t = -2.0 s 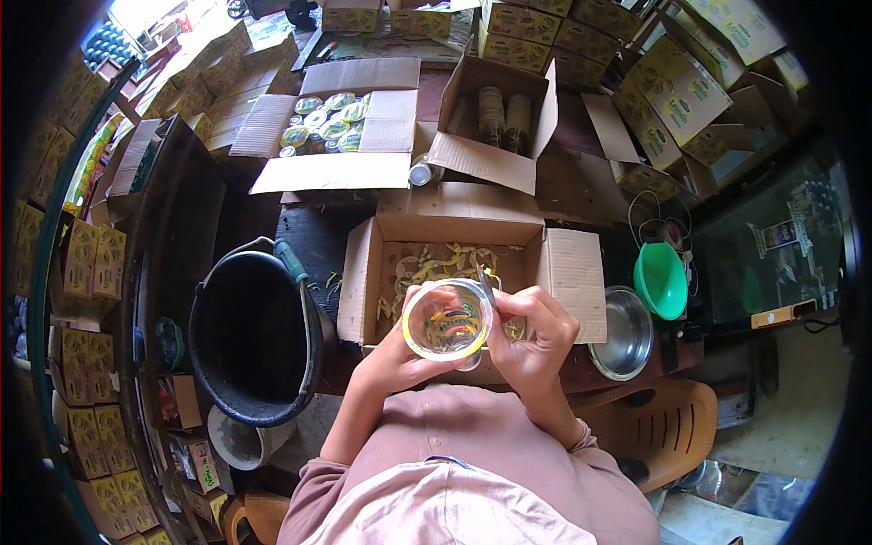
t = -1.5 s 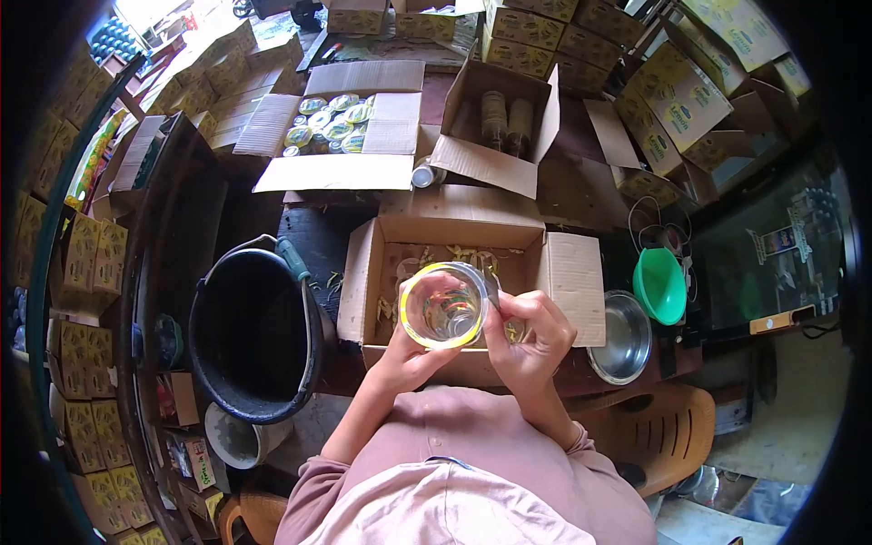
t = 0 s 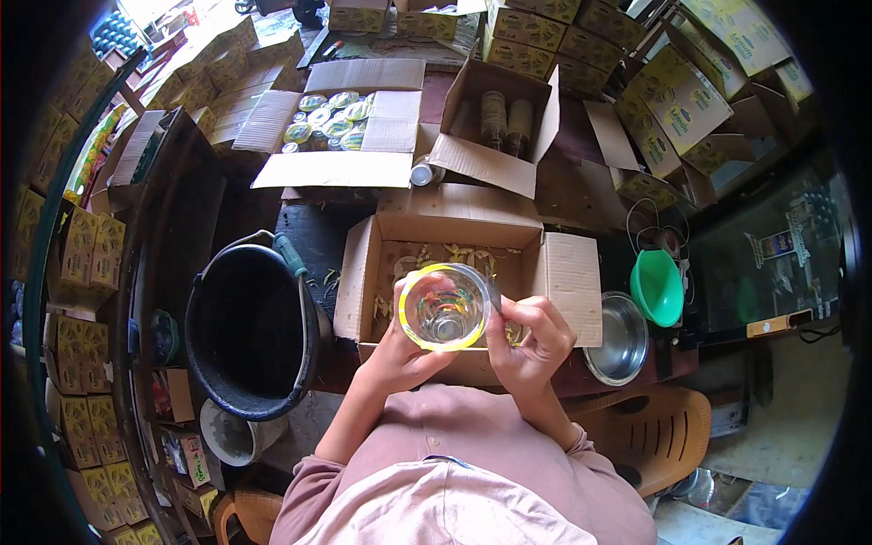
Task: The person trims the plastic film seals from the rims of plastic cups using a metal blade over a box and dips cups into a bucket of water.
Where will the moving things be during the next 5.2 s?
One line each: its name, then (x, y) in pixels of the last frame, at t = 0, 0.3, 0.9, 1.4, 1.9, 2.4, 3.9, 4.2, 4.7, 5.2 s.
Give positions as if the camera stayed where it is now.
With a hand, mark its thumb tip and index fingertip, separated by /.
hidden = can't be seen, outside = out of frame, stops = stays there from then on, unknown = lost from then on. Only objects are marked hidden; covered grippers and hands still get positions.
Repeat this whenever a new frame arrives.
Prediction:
clear plastic lemon drink cup: (444, 309) (446, 315) (446, 328) (444, 330) (442, 321) (441, 315) (443, 309) (438, 304) (440, 313) (447, 325)
left hand: (456, 345)/(441, 277) (454, 351)/(445, 284) (448, 366)/(453, 299) (460, 373)/(463, 300) (470, 357)/(452, 294) (470, 353)/(451, 282) (467, 342)/(445, 277) (471, 342)/(436, 276) (473, 347)/(430, 281) (462, 355)/(438, 290)

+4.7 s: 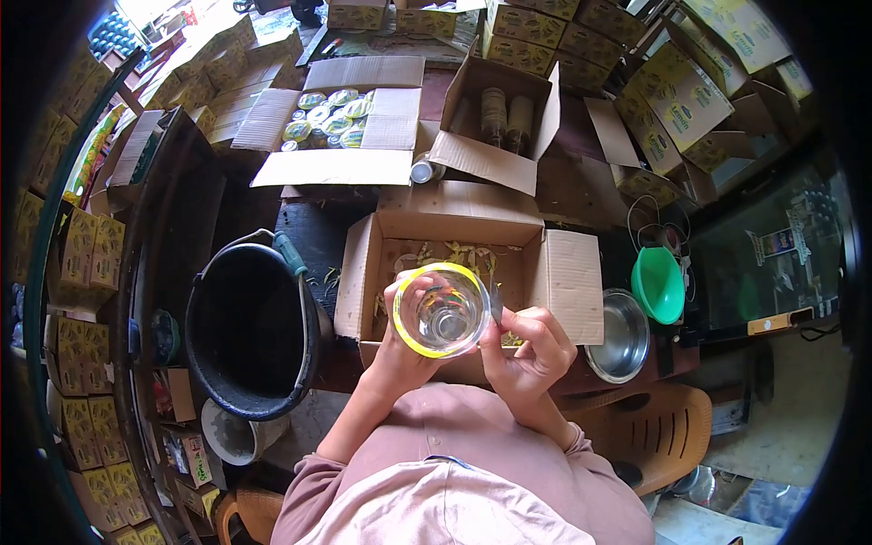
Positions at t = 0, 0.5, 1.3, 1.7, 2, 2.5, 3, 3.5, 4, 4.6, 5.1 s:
clear plastic lemon drink cup: (441, 312) (448, 323) (449, 326) (442, 317) (441, 315) (436, 314) (399, 323) (429, 303) (229, 307) (239, 316) (232, 297)
metal blade: (495, 304) (497, 300) (496, 299) (501, 289) (490, 305) (523, 277) (532, 301) (536, 315) (533, 309) (521, 279) (491, 150)
left hand: (475, 345)/(432, 280) (464, 354)/(439, 288) (463, 354)/(451, 288) (460, 355)/(452, 282) (456, 353)/(441, 277) (452, 348)/(437, 277) (344, 305)/(404, 261) (446, 327)/(421, 269) (210, 323)/(223, 276) (228, 324)/(240, 295) (218, 312)/(231, 274)
right hand: (489, 320)/(499, 315) (493, 315)/(501, 309) (492, 313)/(500, 307) (497, 308)/(505, 299) (489, 322)/(498, 317) (509, 297)/(521, 290) (496, 306)/(495, 282) (535, 327)/(543, 310) (532, 320)/(540, 304) (519, 293)/(525, 275) (490, 151)/(494, 145)

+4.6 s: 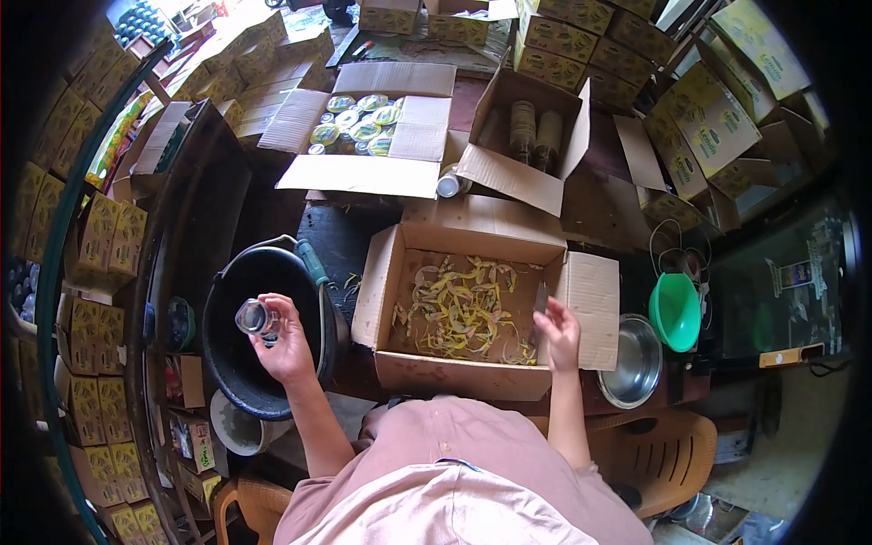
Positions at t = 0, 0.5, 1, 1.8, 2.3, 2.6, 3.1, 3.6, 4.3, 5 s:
clear plastic lemon drink cup: (258, 319) (252, 301) (316, 230) (284, 226) (455, 163) (472, 151) (495, 156) (481, 148) stops
metal blade: (540, 302) (519, 169) (573, 186) (595, 237) (597, 261) (595, 262) (587, 252) (580, 247) (568, 243) (578, 249)
cardboard box of stacked empty cups: (529, 140) (535, 126) (550, 133) stops
upside-down stack of empty cups: (452, 183) (452, 183) (452, 183) (452, 183) (452, 183) (452, 183) (490, 177) (471, 166) stops
left hand: (247, 327)/(261, 300) (238, 317)/(252, 280) (288, 229)/(320, 207) (264, 224)/(289, 207) (444, 175)/(439, 155) (466, 157)/(469, 142) (488, 151)/(492, 149) (457, 130)/(438, 106) (419, 135)/(413, 136) (497, 127)/(482, 127)
right hand: (537, 316)/(544, 299) (517, 170)/(522, 163) (573, 184)/(576, 181) (595, 237)/(599, 235) (596, 264)/(604, 258) (594, 264)/(602, 258) (587, 253)/(596, 248) (580, 251)/(588, 243) (569, 246)/(576, 238) (578, 253)/(586, 244)

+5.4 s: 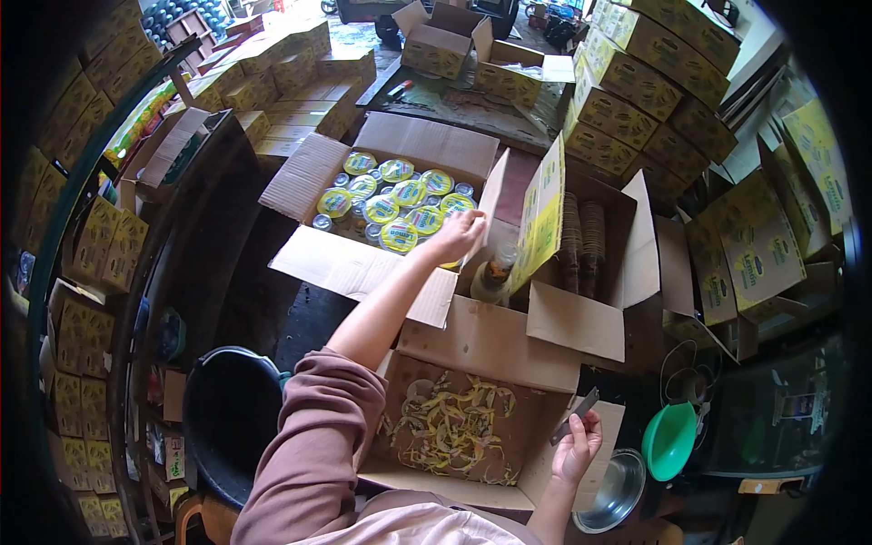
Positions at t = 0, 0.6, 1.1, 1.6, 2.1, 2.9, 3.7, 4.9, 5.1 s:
metal blade: (575, 416) (570, 412) (578, 424) (554, 464) (357, 540) (214, 470) (237, 482) (226, 474) (231, 474)
clear plastic lemon drink cup: (439, 255) (427, 235) (438, 241) (424, 432) outside (202, 501) (203, 493) (209, 496) (210, 498)
left hand: (486, 226)/(480, 214) (455, 270)/(450, 227) (449, 241)/(440, 200) (464, 363)/(338, 271) (281, 515)/(165, 475) (256, 468)/(181, 447) (260, 467)/(180, 438) (264, 478)/(183, 431) (264, 478)/(182, 433)
right hand: (573, 419)/(585, 412) (568, 414)/(581, 406) (577, 427)/(589, 420) (547, 469)/(567, 456) outside (240, 486)/(223, 474) (263, 494)/(244, 484) (249, 480)/(226, 477) (253, 479)/(232, 475)

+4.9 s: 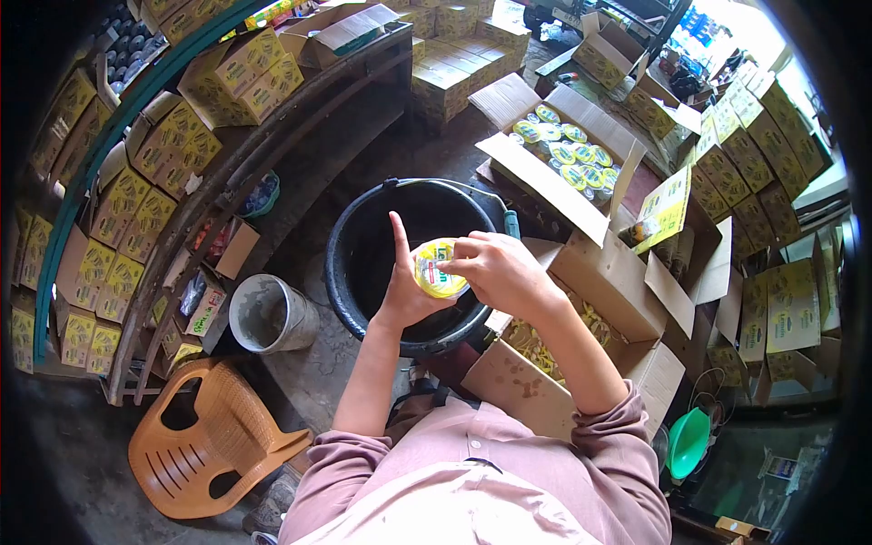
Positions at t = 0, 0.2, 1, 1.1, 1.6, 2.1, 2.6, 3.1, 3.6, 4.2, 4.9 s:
metal blade: (441, 266) (441, 269) (483, 264) (498, 265) (586, 354) (594, 362) (684, 470) (665, 459) (648, 450) (665, 454) (668, 452)
clear plastic lemon drink cup: (439, 268) (440, 271) (443, 270) (440, 272) (383, 269) (386, 225) (393, 256) (386, 264) (384, 256) (387, 259) (399, 270)
left hand: (462, 292)/(395, 212) (462, 292)/(396, 212) (457, 291)/(396, 214) (452, 289)/(401, 216) (418, 279)/(446, 227) (402, 260)/(421, 198) (403, 283)/(415, 234) (399, 294)/(411, 245) (400, 282)/(417, 240) (405, 286)/(408, 247) (414, 294)/(407, 250)
right hand: (469, 277)/(443, 268) (468, 281)/(444, 270) (516, 276)/(496, 268) (530, 279)/(515, 269) (580, 363)/(593, 347) (590, 372)/(604, 355) (685, 468)/(690, 473) (621, 445)/(622, 445) (645, 458)/(650, 451) (658, 457)/(674, 456) (668, 447)/(670, 447)

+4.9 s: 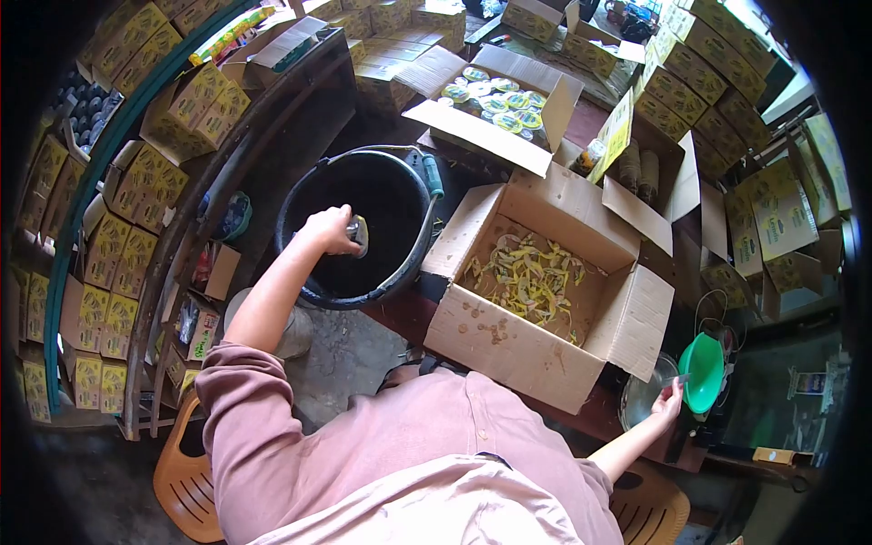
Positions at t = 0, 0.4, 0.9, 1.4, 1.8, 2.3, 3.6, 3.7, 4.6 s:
metal blade: (679, 384) (683, 398) (584, 268) (518, 261) (502, 273) (509, 274) (588, 281) (590, 267) (579, 243)
clear plastic lemon drink cup: (341, 236) (344, 235) (346, 230) (352, 229) (355, 226) (355, 226) (431, 171) (490, 198) (549, 244)
left hand: (357, 255)/(345, 217) (358, 252)/(347, 219) (367, 242)/(323, 208) (373, 243)/(329, 207) (374, 240)/(330, 204) (375, 241)/(329, 202) (450, 194)/(430, 154) (496, 227)/(488, 178) (547, 276)/(544, 216)
right hand: (677, 378)/(680, 379) (687, 393)/(684, 398) (578, 268)/(579, 271) (513, 262)/(516, 268) (500, 278)/(506, 276) (509, 282)/(508, 270) (583, 283)/(591, 275) (585, 272)/(599, 261) (595, 261)/(592, 250)

